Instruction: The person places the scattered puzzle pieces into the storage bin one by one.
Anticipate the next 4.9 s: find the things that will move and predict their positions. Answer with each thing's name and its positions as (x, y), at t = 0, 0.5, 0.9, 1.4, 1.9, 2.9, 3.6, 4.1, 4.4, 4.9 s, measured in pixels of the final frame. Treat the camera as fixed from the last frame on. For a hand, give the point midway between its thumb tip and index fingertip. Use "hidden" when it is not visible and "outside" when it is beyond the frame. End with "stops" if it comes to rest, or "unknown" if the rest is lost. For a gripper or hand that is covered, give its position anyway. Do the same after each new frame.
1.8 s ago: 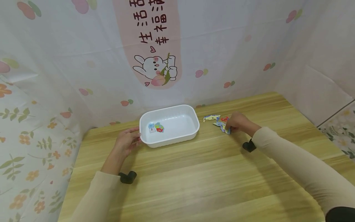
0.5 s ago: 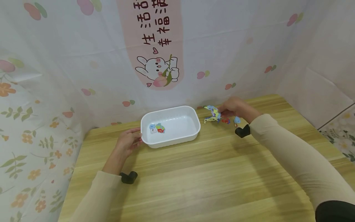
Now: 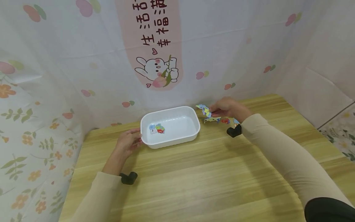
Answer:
blue and yellow puzzle piece: (205, 110) (192, 113) (185, 115) (178, 118) (172, 121) (168, 126) stops
right hand: (211, 110) (197, 113) (191, 115) (184, 118) (178, 121) (174, 125) (174, 123) (174, 124) (177, 122) (182, 115)

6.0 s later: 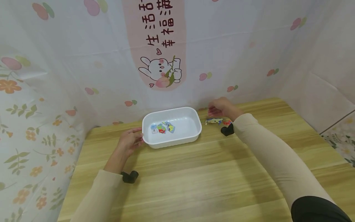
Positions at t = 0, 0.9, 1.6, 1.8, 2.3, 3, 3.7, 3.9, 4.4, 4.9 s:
red puzzle piece: (227, 123) (227, 123) (227, 123) (227, 123) (226, 122) (226, 120) (224, 112) (220, 109) (211, 106) (198, 107)
right hand: (210, 108) (231, 114) (233, 120) (231, 121) (231, 124) (233, 121) (232, 111) (227, 108) (216, 105) (204, 106)

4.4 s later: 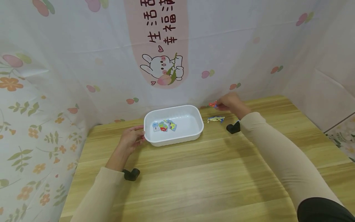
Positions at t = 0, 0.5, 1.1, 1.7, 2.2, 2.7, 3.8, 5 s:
red puzzle piece: (214, 105) (201, 106) (185, 111) (179, 116) (177, 119) stops
right hand: (218, 103) (206, 104) (190, 110) (184, 115) (183, 118) (184, 120) (183, 119) (198, 105)

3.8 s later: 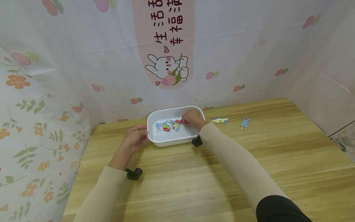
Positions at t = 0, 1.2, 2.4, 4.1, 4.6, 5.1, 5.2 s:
right hand: (186, 120) (202, 106) (243, 107) unknown

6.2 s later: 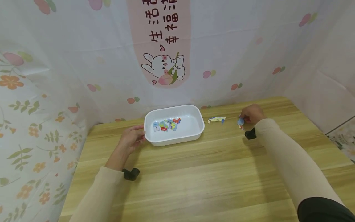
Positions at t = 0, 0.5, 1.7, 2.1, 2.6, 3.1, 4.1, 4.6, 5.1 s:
light blue figure puzzle piece: (241, 120) (239, 117) (210, 107) (200, 109) (190, 113) (184, 118) (183, 123) stops
right hand: (244, 117) (244, 111) (217, 101) (206, 103) (197, 107) (190, 112) (195, 114) (191, 115) (190, 116)

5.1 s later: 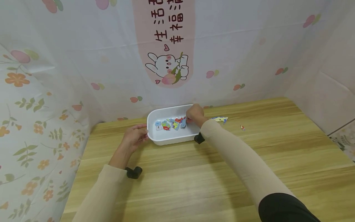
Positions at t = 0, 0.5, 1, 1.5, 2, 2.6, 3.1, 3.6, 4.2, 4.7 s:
right hand: (192, 115) (193, 115) (192, 115) (191, 115) (187, 117) (185, 119) (187, 110) (199, 103) (215, 99) (225, 104)

